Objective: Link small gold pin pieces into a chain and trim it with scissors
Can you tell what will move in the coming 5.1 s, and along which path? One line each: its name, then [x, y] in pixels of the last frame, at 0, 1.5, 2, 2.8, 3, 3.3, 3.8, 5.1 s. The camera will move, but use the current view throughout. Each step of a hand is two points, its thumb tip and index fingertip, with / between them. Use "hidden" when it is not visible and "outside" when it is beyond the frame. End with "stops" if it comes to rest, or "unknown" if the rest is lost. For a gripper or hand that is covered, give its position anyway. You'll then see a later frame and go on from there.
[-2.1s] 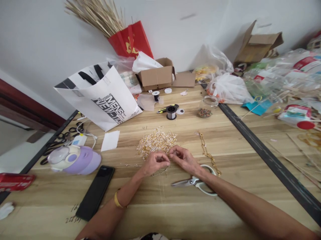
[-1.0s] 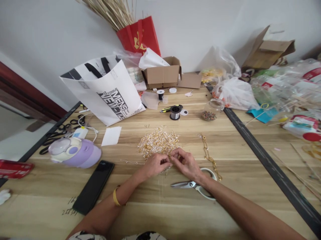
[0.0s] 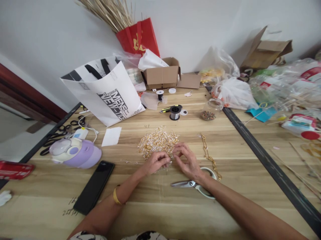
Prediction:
left hand: [172, 159]/[168, 165] [170, 157]/[167, 162] [170, 158]/[167, 161] [168, 158]/[169, 160] [168, 158]/[169, 160] [168, 157]/[170, 160] [169, 157]/[170, 159] [169, 156]/[167, 159]
right hand: [174, 156]/[172, 153] [172, 160]/[168, 161] [172, 160]/[168, 161] [169, 160]/[168, 158] [169, 160]/[168, 158] [168, 159]/[168, 157] [170, 156]/[167, 156] [172, 152]/[173, 155]

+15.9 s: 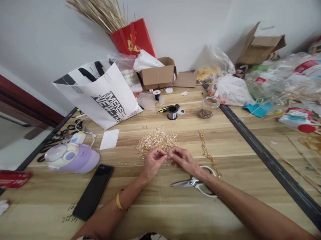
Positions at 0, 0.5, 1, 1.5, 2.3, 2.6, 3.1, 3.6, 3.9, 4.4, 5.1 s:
right hand: [170, 155]/[170, 157] [169, 154]/[170, 157] [169, 154]/[170, 158] [170, 154]/[170, 157] [172, 151]/[173, 153] [174, 150]/[173, 152] [173, 149]/[174, 153] [171, 155]/[170, 156] [172, 154]/[171, 156] [171, 155]/[171, 157] [172, 150]/[173, 153]

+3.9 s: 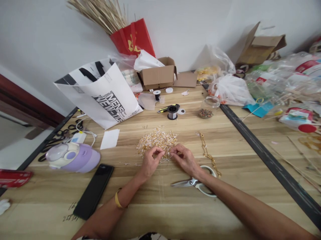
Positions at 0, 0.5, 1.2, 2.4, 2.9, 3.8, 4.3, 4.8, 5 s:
left hand: [165, 152]/[164, 155] [168, 153]/[165, 155] [170, 153]/[167, 156] [170, 154]/[168, 154] [170, 154]/[171, 157] [173, 159]/[171, 161] stops

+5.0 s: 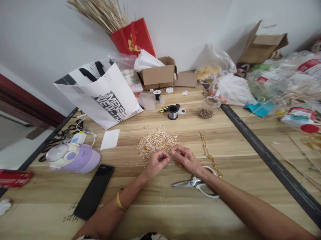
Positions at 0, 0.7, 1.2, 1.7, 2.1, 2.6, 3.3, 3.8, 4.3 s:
right hand: [172, 152]/[173, 157] [172, 154]/[173, 157] [172, 152]/[174, 156] [171, 149]/[175, 154] [171, 154]/[173, 156] [174, 159]/[176, 160] [178, 157]/[176, 153] [206, 183]/[192, 177] [212, 189]/[195, 183]

